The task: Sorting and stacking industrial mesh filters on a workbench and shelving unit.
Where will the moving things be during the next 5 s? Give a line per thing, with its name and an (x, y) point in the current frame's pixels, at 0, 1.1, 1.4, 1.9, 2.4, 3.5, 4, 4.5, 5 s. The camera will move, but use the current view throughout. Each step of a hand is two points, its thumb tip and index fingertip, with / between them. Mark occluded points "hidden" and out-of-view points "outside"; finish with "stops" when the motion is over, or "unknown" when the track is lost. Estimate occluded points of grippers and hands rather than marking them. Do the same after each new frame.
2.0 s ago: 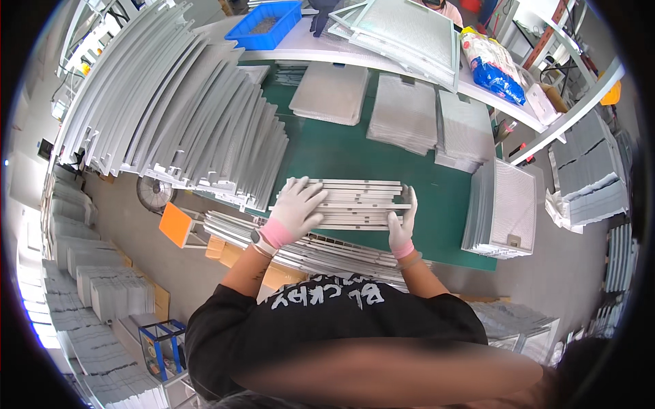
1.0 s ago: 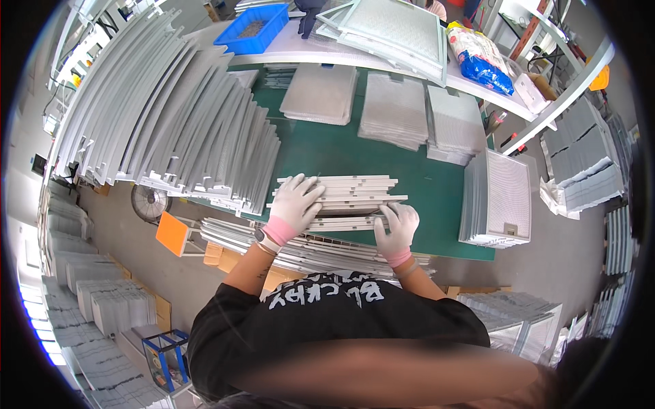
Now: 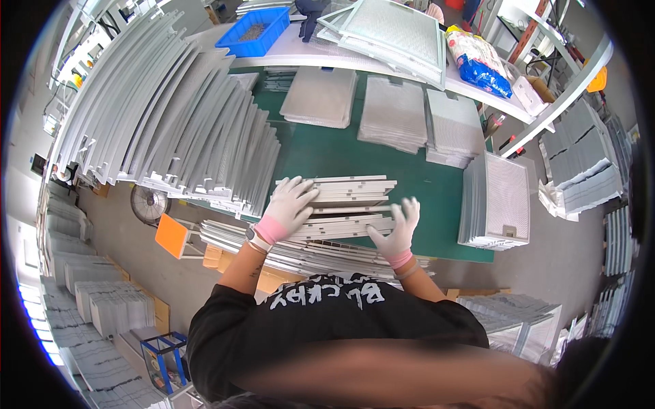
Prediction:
left hand: (309, 209)/(316, 190) (307, 239)/(270, 192) (306, 241)/(273, 194) (300, 232)/(282, 187) (297, 230)/(301, 194) (301, 231)/(303, 205) (300, 231)/(305, 214) (299, 231)/(303, 221) (302, 227)/(304, 209)
right hand: (372, 226)/(391, 206) (425, 191)/(417, 179) (394, 196)/(379, 185) (375, 241)/(396, 188) (369, 233)/(389, 188) unknown

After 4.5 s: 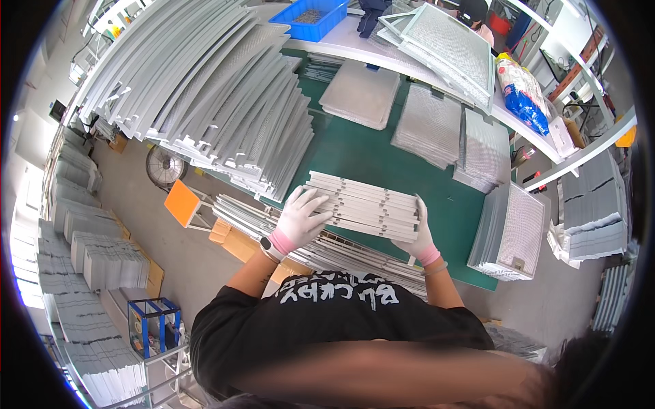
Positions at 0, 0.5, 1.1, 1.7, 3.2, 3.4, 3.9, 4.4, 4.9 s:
bundle of framed mesh filters: (361, 207) (363, 203) (364, 203) (364, 191) (404, 218) (473, 229) (549, 237) (543, 234) (536, 220)
left hand: (322, 224)/(328, 214) (322, 219)/(328, 203) (317, 212)/(307, 173) (317, 220)/(322, 188) (357, 233)/(363, 210) (431, 235)/(432, 213) (518, 238)/(511, 223) (511, 233)/(505, 218) (514, 219)/(502, 215)
right hand: (390, 236)/(415, 198) (385, 230)/(413, 196) (387, 235)/(423, 193) (392, 231)/(419, 185) (435, 246)/(443, 225) (501, 258)/(502, 244) (556, 261)/(554, 255) (548, 248)/(545, 244) (543, 243)/(548, 239)

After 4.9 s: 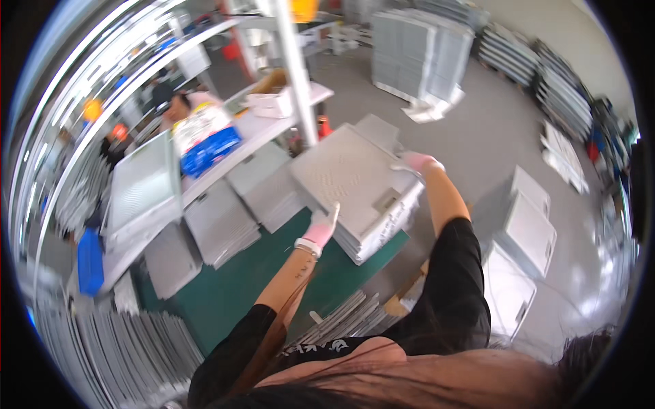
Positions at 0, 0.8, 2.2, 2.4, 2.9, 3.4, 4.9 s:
right hand: (399, 170)/(403, 157) (129, 345)/(121, 341) unknown

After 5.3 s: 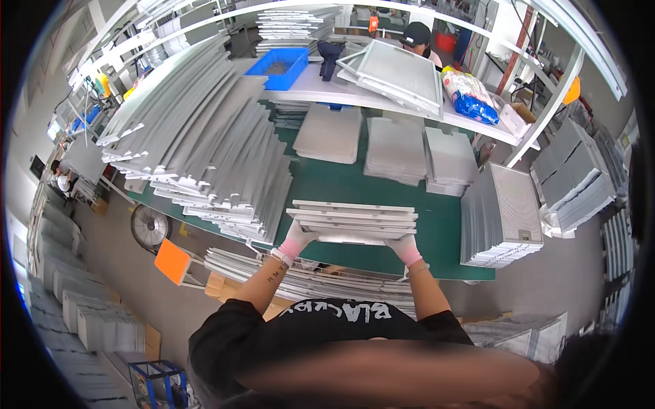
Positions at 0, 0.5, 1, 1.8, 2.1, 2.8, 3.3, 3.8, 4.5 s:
bundle of framed mesh filters: (354, 221) (367, 219) (362, 239) (364, 212) (357, 215) (357, 226) (360, 228) (357, 229) (359, 248)
left hand: (319, 235)/(313, 214) (315, 225)/(309, 202) (326, 199)/(313, 192) (320, 231)/(314, 205) (311, 220)/(310, 202) (310, 223)/(315, 206) (319, 239)/(308, 213) (322, 245)/(322, 233) (310, 257)/(309, 228)
right hand: (383, 239)/(388, 224) (392, 247)/(413, 213) (394, 262)/(401, 246) (391, 234)/(405, 210) (390, 239)/(413, 208) (406, 229)/(403, 214) (394, 245)/(412, 219) (385, 248)/(387, 234) (405, 264)/(409, 237)

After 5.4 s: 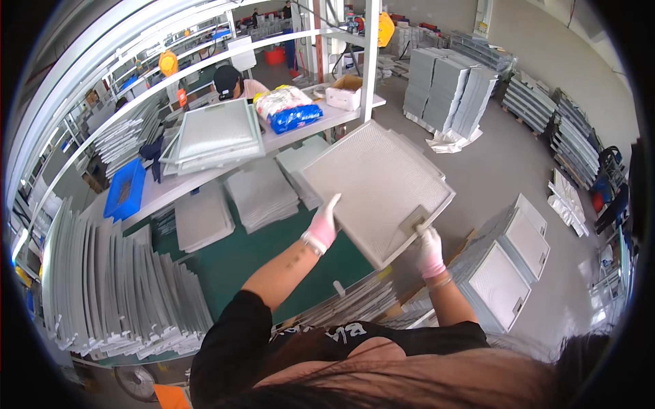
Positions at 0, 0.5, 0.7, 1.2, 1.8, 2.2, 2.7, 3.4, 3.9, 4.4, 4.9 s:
bundle of framed mesh filters: (377, 191) (392, 151) (397, 158) (398, 158) (389, 160) stops
bundle of framed mesh filters: hidden hidden hidden hidden (55, 293) (62, 282) (62, 286) (76, 270) (72, 278) (76, 247) (83, 251)
left hand: (334, 194)/(342, 193) (365, 144)/(358, 159) (366, 151)/(358, 165) (317, 214)/(321, 223) unknown
right hand: (419, 225)/(414, 218) (429, 168)/(426, 170) (429, 172)/(425, 174) (421, 185)/(417, 178) (134, 291)/(132, 274) (55, 262)/(57, 255) (50, 255)/(53, 248) (68, 236)/(73, 231) (63, 245)/(66, 238) (85, 216)/(84, 215) (105, 242)/(97, 239)

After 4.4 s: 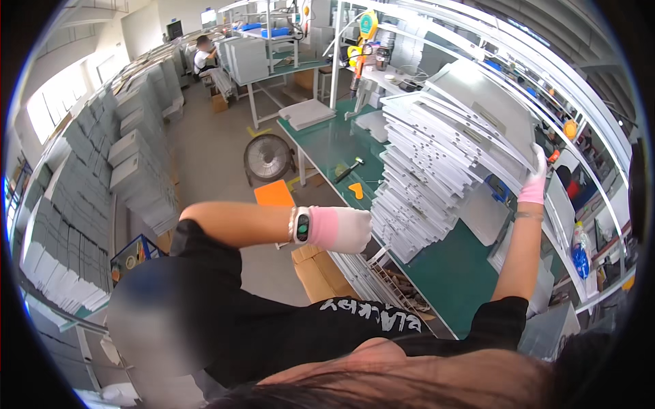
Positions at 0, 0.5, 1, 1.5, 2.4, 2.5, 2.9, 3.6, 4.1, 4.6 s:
bundle of framed mesh filters: (479, 118) (499, 136) (515, 197) (524, 253) (512, 276) (503, 279) (480, 291) (495, 296) stops
left hand: (354, 240)/(355, 237) (373, 237)/(374, 235) (383, 240)/(383, 238) (413, 250)/(412, 246) (482, 272)/(489, 255) (469, 277)/(476, 259) (452, 287)/(466, 264) (475, 276)/(485, 275) (476, 282)/(487, 282) (477, 287)/(483, 289)
right hand: (537, 147)/(530, 140) (550, 183)/(542, 170) (549, 272)/(545, 247) (529, 335)/(529, 311) (503, 330)/(524, 309) (497, 324)/(512, 306) (481, 319)/(499, 305) (496, 320)/(523, 302) (494, 323)/(517, 305) (492, 324)/(516, 306)

